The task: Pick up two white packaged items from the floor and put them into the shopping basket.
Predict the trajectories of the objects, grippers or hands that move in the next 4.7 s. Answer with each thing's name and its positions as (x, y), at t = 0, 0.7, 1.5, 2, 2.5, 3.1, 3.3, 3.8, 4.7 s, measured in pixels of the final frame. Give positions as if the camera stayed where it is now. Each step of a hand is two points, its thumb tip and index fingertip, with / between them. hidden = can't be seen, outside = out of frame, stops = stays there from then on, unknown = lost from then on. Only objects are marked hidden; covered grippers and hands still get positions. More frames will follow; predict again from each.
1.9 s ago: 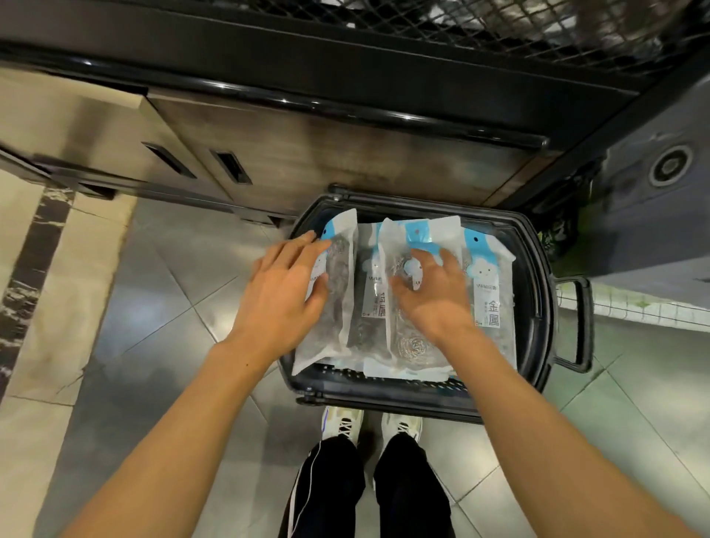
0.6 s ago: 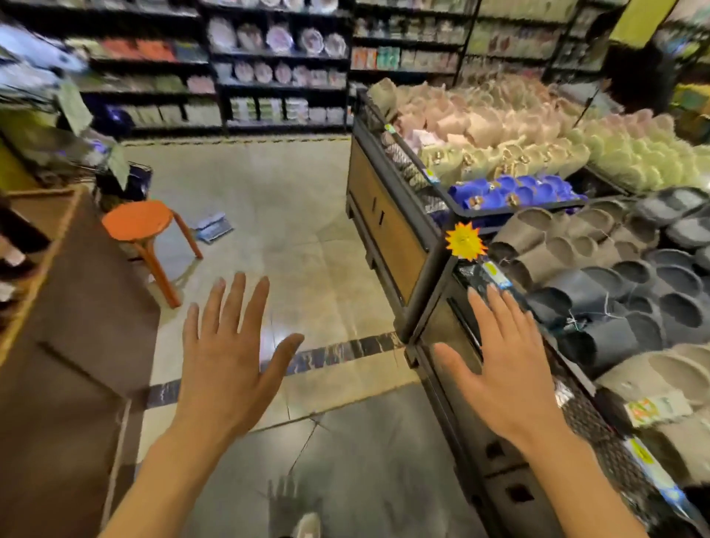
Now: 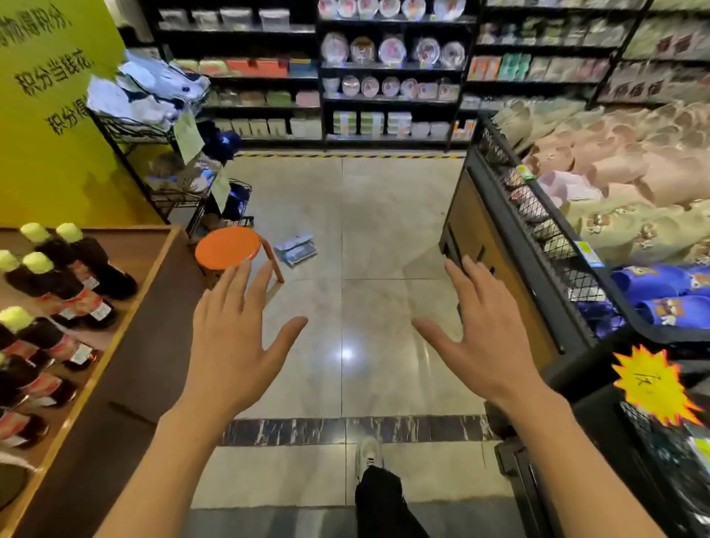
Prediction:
white steel scourer pack with blue stripe: (294, 243) (294, 243) (294, 243) (294, 243) (294, 243) (294, 243) (288, 244) (296, 222) (314, 213)
white steel scourer pack with blue stripe: (300, 255) (300, 255) (300, 255) (300, 255) (300, 255) (300, 255) (300, 255) (300, 255) (289, 236)
left hand: (299, 313)/(264, 265) (290, 147)/(265, 138) (273, 103)/(258, 101) (270, 138)/(257, 135) (281, 216)/(270, 214) (277, 232)/(268, 229) (280, 232)/(271, 228) (284, 237)/(279, 236) (291, 231)/(287, 231)
right hand: (417, 314)/(450, 265) (353, 131)/(369, 118) (313, 90)/(321, 83) (295, 132)/(297, 125) (298, 210)/(297, 200) (291, 242)/(285, 232) (293, 248)/(288, 240) (296, 221)/(296, 216) (315, 203)/(309, 208)

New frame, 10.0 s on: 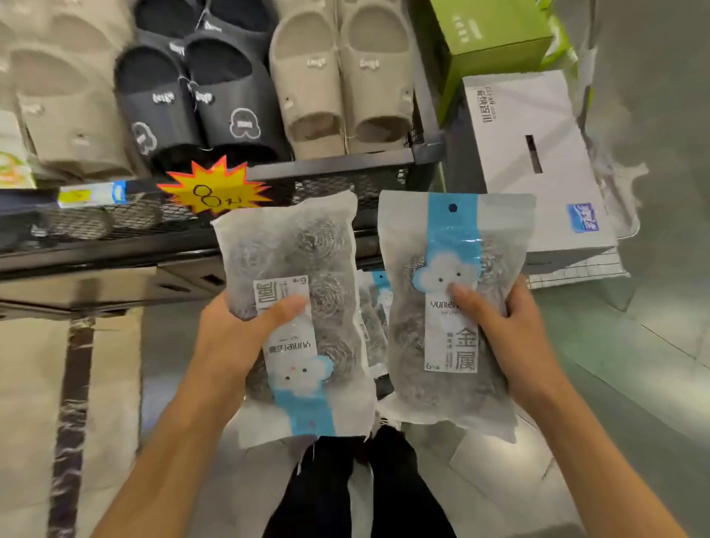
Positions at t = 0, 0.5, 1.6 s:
white steel scourer pack with blue stripe: (453, 311) (390, 321) (353, 329)
white steel scourer pack with blue stripe: (297, 322) (317, 337) (304, 339)
left hand: (299, 304)/(290, 291) (318, 325)/(313, 325) (312, 320)/(291, 321)
right hand: (454, 292)/(468, 266) (387, 309)/(397, 296) (380, 296)/(390, 276)

